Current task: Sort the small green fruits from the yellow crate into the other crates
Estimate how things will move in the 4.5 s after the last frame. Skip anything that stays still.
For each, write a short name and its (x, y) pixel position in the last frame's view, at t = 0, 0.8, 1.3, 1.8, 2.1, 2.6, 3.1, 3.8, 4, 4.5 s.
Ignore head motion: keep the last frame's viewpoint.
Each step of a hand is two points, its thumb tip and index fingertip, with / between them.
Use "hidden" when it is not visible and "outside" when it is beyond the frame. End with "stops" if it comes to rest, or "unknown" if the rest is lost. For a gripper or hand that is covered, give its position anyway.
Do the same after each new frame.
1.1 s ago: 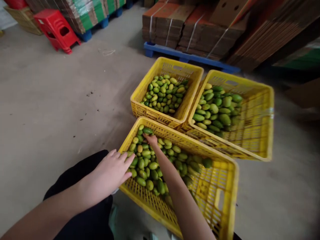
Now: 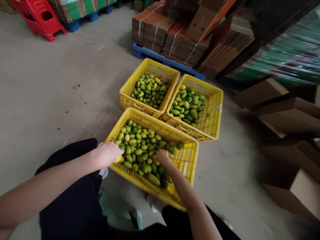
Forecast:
yellow mango: (118, 159) (125, 143) (129, 134) (150, 126) (166, 134) (179, 146) (178, 153) (166, 146) (171, 152) (190, 170)
small yellow-green mango: hidden hidden hidden (173, 145) (202, 169) (195, 148) (200, 154) (175, 158) (176, 156) (176, 150)
right hand: (153, 154)/(154, 153) (145, 158)/(146, 149) (140, 147)/(143, 146) (176, 148)/(170, 152) (197, 178)/(193, 170) (192, 156)/(197, 147) (203, 162)/(204, 148) (177, 161)/(172, 147) (173, 152)/(170, 146) (184, 186)/(179, 147)

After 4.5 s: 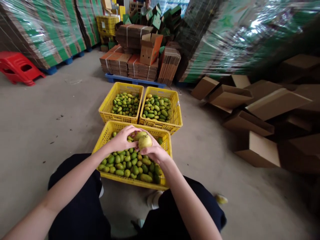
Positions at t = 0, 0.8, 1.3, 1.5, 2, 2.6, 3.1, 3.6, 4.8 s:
yellow mango: (145, 142) (148, 134) (148, 135) (146, 135) (147, 139) (157, 141) (152, 144) hidden (145, 135)
small yellow-green mango: (139, 135) (138, 133) (136, 132) (135, 132) (136, 137) (128, 131) (126, 135) (127, 137) (135, 128)
left hand: (139, 145)/(143, 134) (141, 139)/(140, 129) (134, 135)/(141, 127) (133, 134)/(141, 128) (136, 133)/(137, 137) (130, 121)/(131, 126) (124, 126)/(129, 126) (127, 129)/(133, 131) (137, 134)/(136, 122)
right hand: (142, 151)/(138, 131) (146, 137)/(145, 128) (142, 140)/(147, 128) (140, 141)/(144, 129) (147, 129)/(142, 136) (156, 130)/(154, 133) (152, 130)/(150, 134) unknown

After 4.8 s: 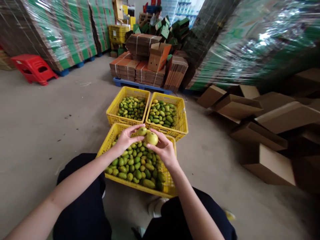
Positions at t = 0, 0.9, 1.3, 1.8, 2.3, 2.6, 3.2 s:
yellow mango: (151, 139) (149, 147) (153, 148) (154, 143) (156, 138) (155, 138) (168, 147)
small yellow-green mango: (142, 131) (132, 134) (133, 133) (134, 135) (140, 133) (141, 132) hidden
left hand: (144, 137)/(143, 126) (133, 122)/(136, 129) (135, 122)/(139, 128) (134, 126)/(139, 130) (145, 138)/(141, 130) (145, 136)/(140, 129) (138, 189)/(139, 178)
right hand: (145, 145)/(149, 130) (154, 139)/(148, 136) (154, 136)/(147, 141) (159, 137)/(154, 136) (151, 142)/(155, 131) (150, 141)/(154, 133) (168, 140)/(167, 139)

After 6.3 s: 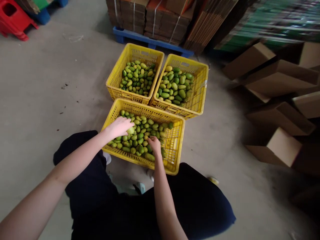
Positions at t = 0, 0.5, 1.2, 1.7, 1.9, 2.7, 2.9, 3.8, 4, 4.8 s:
light green mango: (130, 129) (135, 118) (149, 124) (150, 122) (149, 122) (149, 118) (143, 125) (137, 123) stops
dark green mango: hidden (140, 136) (166, 129) (165, 127) (162, 131) (169, 127) (171, 133) (165, 137) (165, 134) (162, 136)
left hand: (127, 134)/(132, 128) (136, 124)/(136, 115) (152, 132)/(149, 117) (153, 124)/(153, 119) (149, 117)/(153, 122) (147, 116)/(152, 113) (150, 118)/(148, 120) (143, 108)/(144, 119) (145, 109)/(147, 121) (143, 115)/(146, 116)
right hand: (146, 137)/(145, 138) (139, 134)/(139, 135) (158, 134)/(166, 123) (162, 134)/(165, 124) (169, 130)/(160, 127) (176, 129)/(170, 122) (169, 128)/(168, 128) (166, 125)/(163, 131) (168, 122)/(163, 126) (166, 124)/(160, 126)

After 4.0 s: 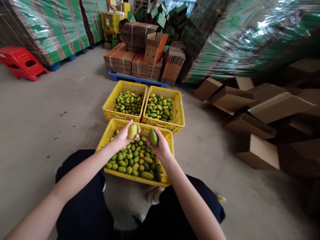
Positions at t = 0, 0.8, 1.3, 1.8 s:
light green mango: (132, 131) (132, 131) (134, 130) (137, 127)
dark green mango: (153, 137) (152, 140) (149, 136) (151, 131)
left hand: (135, 118)/(138, 128) (134, 124)/(136, 124) (134, 123)/(142, 132) (142, 134)/(140, 125)
right hand: (153, 126)/(151, 132) (153, 129)/(149, 133) (150, 128)/(146, 135) (146, 136)/(153, 128)

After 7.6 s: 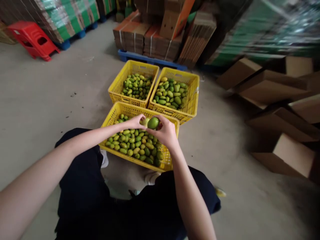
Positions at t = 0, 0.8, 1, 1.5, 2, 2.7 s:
left hand: (148, 131)/(148, 121) (145, 130)/(150, 113) (144, 126)/(146, 108) (143, 115)/(144, 110) (145, 126)/(145, 111) (144, 127)/(146, 112)
right hand: (148, 128)/(151, 119) (146, 127)/(156, 117) (145, 129)/(155, 119) (151, 122)/(156, 119) (152, 126)/(158, 118) (151, 126)/(157, 115)

